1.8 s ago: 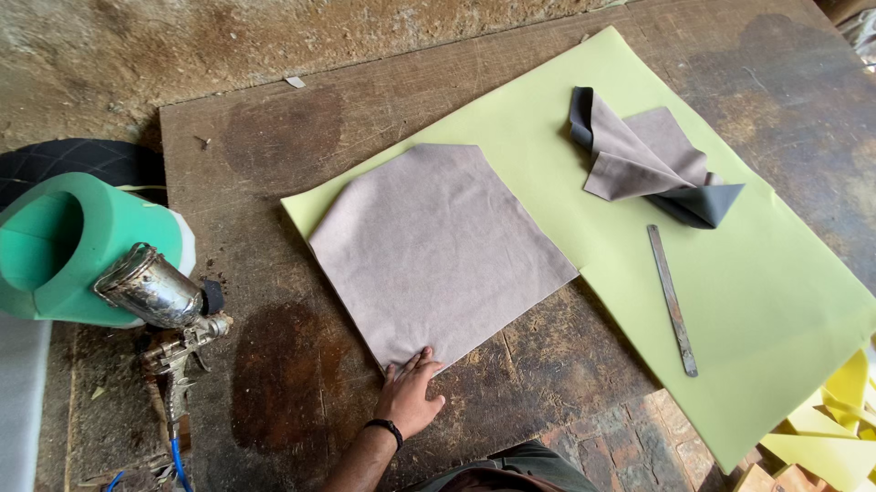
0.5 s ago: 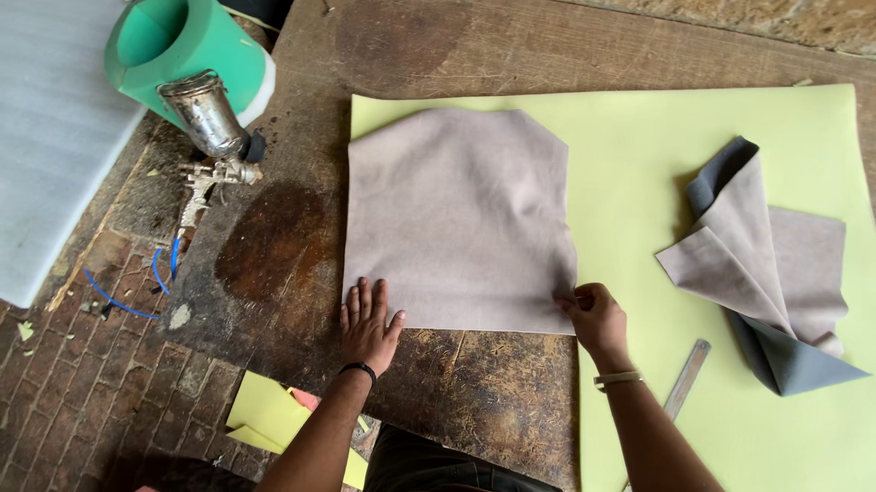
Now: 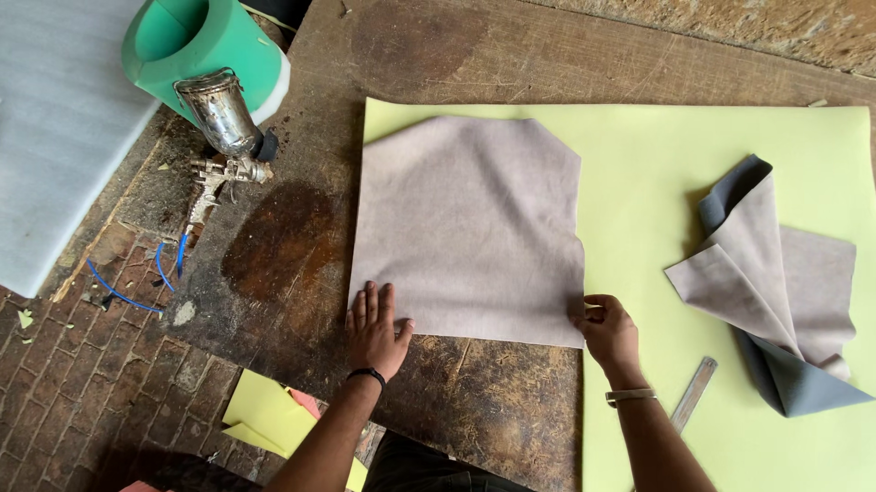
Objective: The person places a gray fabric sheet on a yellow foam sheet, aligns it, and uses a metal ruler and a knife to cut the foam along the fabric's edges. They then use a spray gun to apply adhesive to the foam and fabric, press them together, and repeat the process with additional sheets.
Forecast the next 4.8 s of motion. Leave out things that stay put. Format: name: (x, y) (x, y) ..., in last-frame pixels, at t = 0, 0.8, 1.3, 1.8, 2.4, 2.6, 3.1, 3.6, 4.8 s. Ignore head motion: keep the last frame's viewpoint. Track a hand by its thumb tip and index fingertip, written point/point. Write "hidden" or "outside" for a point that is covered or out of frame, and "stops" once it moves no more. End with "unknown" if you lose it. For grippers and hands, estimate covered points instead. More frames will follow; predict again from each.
gray square fabric sheet: (468, 230) (450, 213) (438, 183) (447, 184) (461, 202) (465, 208) (470, 199) (464, 204) (464, 204)
long metal ruler blade: (688, 403) (688, 403) (688, 403) (688, 403) (688, 403) (688, 403) (688, 403) (688, 403) (612, 357)
left hand: (412, 319)/(386, 283) (409, 209)/(383, 171) (409, 209)/(381, 171) (423, 166)/(416, 133) (440, 139)/(416, 109) (488, 175)/(466, 135) (490, 167)/(467, 129) (492, 166)/(471, 127) (557, 294)/(552, 244)
right hand: (574, 319)/(589, 304) (416, 136)/(417, 113) (391, 111)/(389, 105) (389, 112)/(383, 103) (556, 137)/(574, 147) (549, 135)/(559, 144) (523, 134)/(531, 103) (502, 194)/(528, 156) (624, 377)/(649, 373)

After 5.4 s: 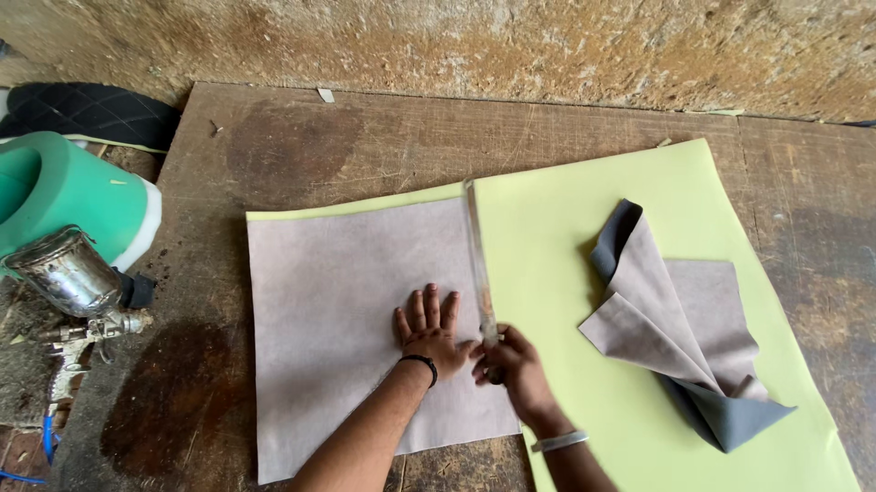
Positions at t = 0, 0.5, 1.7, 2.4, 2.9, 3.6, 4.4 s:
gray square fabric sheet: (376, 332) (376, 332) (376, 332) (376, 332) (376, 332) (322, 407) (329, 407)
long metal ruler blade: (480, 273) (490, 251) (488, 306) (518, 448) (514, 473) outside (438, 456)
left hand: (473, 345)/(450, 292) (477, 350)/(450, 298) (476, 352)/(450, 294) (473, 353)/(448, 302) (433, 459)/(423, 394) outside (204, 436)/(177, 417)
right hand: (498, 342)/(490, 341) (496, 311)/(504, 290) (499, 356)/(502, 323) outside/(532, 474) outside outside (479, 488)/(485, 481)

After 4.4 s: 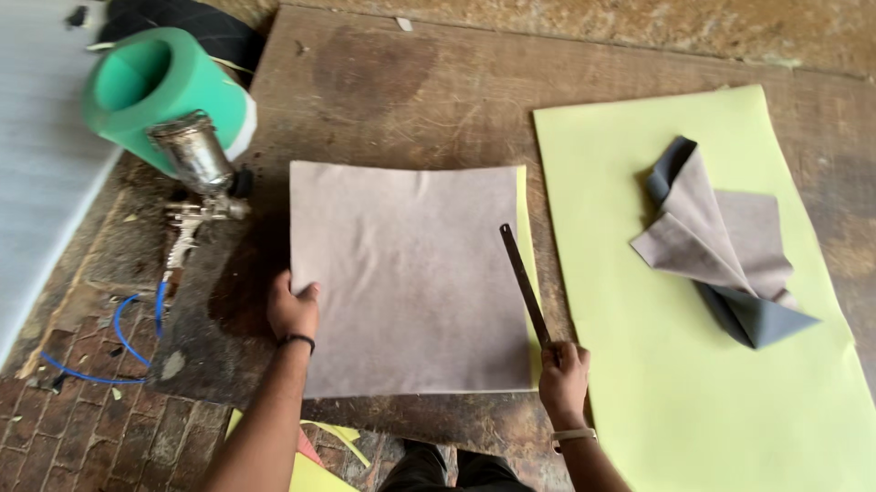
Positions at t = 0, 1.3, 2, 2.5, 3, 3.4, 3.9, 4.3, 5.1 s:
long metal ruler blade: (528, 298) (532, 234) (528, 279) (527, 360) (524, 416) (524, 396) (512, 345) (564, 305) (504, 294)
narrow yellow foam strip: hidden (532, 267) (532, 267) (532, 267) (532, 267) (532, 267) (533, 273) (551, 265) (730, 313)
left hand: (316, 286)/(294, 270) (524, 200)/(520, 169) (522, 311)/(519, 276) (517, 332)/(515, 295) (485, 386)/(492, 333) (483, 385)/(490, 335) (466, 389)/(476, 344) (366, 334)/(354, 300) (327, 330)/(292, 314)
right hand: (548, 343)/(552, 340) (534, 276)/(540, 251) (532, 341)/(537, 315) (522, 435)/(533, 406) (522, 491)/(535, 454) (520, 470)/(531, 440) (544, 396)/(561, 383) (571, 360)/(580, 359) (505, 346)/(520, 340)

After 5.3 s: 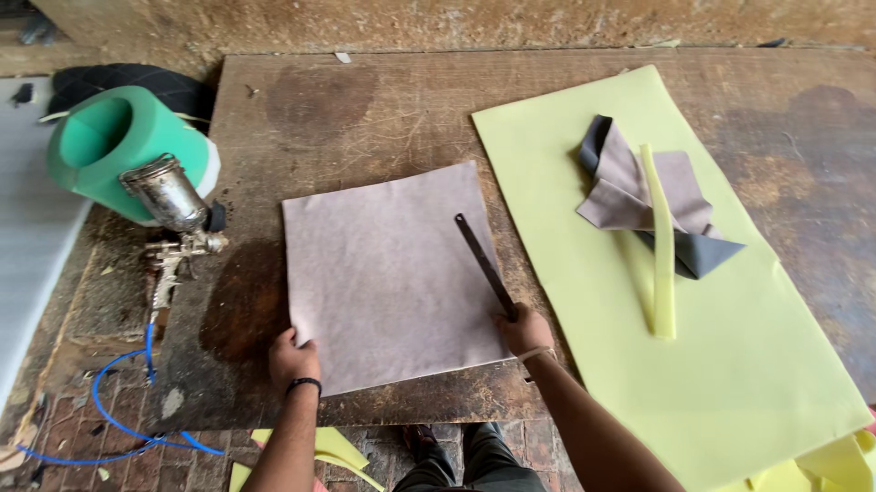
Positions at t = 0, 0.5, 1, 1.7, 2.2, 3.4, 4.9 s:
gray square fabric sheet: (397, 277) (415, 283) (470, 268) stops
long metal ruler blade: (489, 271) (493, 265) (474, 234) (404, 231) (308, 222) (480, 226) (469, 230)
metal spray gun: (175, 227) (175, 227) (175, 227) (175, 227) (194, 237) (327, 244) (419, 171)
thin blue air hose: (96, 394) (96, 394) (96, 394) (96, 394) (96, 394) (96, 394) outside
left hand: (316, 339)/(295, 328) (323, 338)/(309, 326) (493, 327)/(491, 308) (334, 334)/(328, 324) (194, 287)/(155, 281) (341, 304)/(328, 311) (419, 416)/(409, 431)
right hand: (500, 316)/(508, 314) (502, 321)/(509, 307) (477, 273)/(487, 280) (439, 267)/(436, 252) (297, 268)/(311, 256) (472, 275)/(499, 242) (419, 214)/(418, 210)

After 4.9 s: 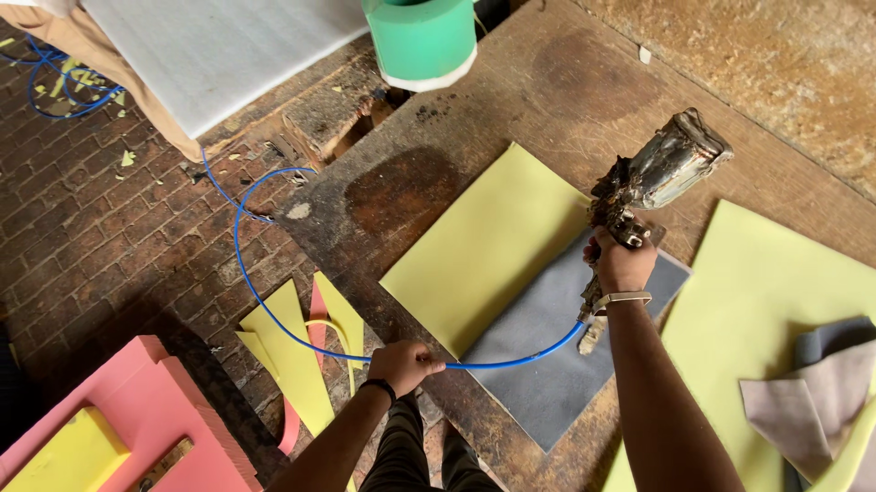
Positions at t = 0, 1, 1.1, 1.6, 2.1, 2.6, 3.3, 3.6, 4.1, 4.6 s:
long metal ruler blade: (605, 312) (605, 312) (605, 312) (605, 312) (605, 312) (605, 312) (605, 312) (605, 312) (639, 279) (703, 327)
metal spray gun: (641, 191) (494, 274) (508, 296) (550, 279) (575, 246) (551, 194) (431, 107) (425, 100) stops
thin blue air hose: (308, 344) (298, 341) (303, 340) (299, 324) (286, 317) (250, 261) (238, 215) (282, 176) stops
left hand: (443, 369)/(427, 370) (412, 414)/(401, 396) (425, 426)/(416, 406) (437, 417)/(427, 399) (429, 389)/(418, 377) (371, 314)/(368, 302) (371, 156)/(384, 135) (371, 156)/(381, 129) (388, 149)/(393, 122) (563, 391)/(570, 367)
right hand: (602, 227)/(605, 223) (483, 323)/(485, 315) (499, 340)/(500, 338) (538, 323)/(541, 307) (556, 288)/(565, 267) (507, 237)/(516, 224) (384, 127)/(431, 109) (387, 128)/(418, 112) (595, 302)/(626, 303) (665, 362)/(677, 365)

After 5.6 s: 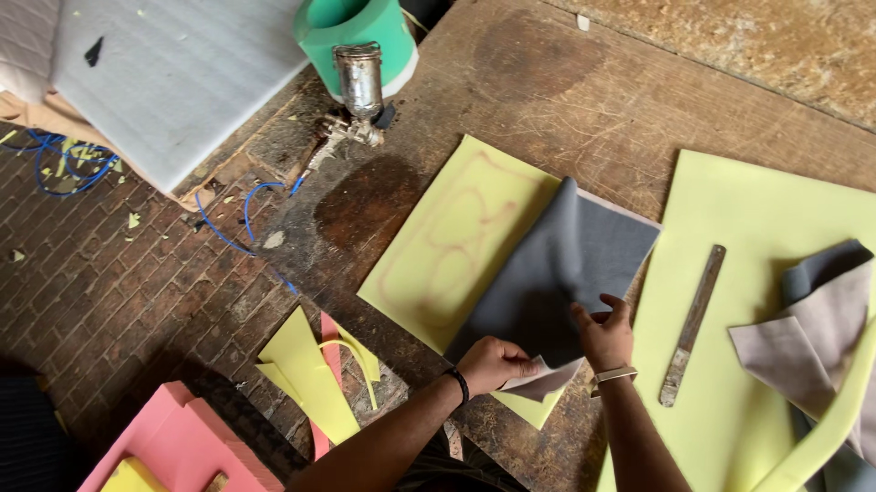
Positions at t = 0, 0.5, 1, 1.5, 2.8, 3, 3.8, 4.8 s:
gray square fabric sheet: (561, 280) (552, 288) (508, 296) (510, 280) (518, 250) (518, 250) (518, 250) (494, 238)
left hand: (534, 372)/(529, 368) (477, 311)/(478, 317) (369, 290)/(365, 286) (368, 292)/(361, 287) (508, 158)/(511, 123) (509, 156)/(512, 121) (458, 262)/(447, 226) (484, 290)/(478, 279)
right hand: (573, 306)/(604, 300) (602, 275)/(605, 281) (537, 203)/(525, 209) (481, 179)/(476, 185) (502, 171)/(535, 145) (512, 168)/(548, 147) (487, 290)/(518, 262) (505, 260)/(516, 246)

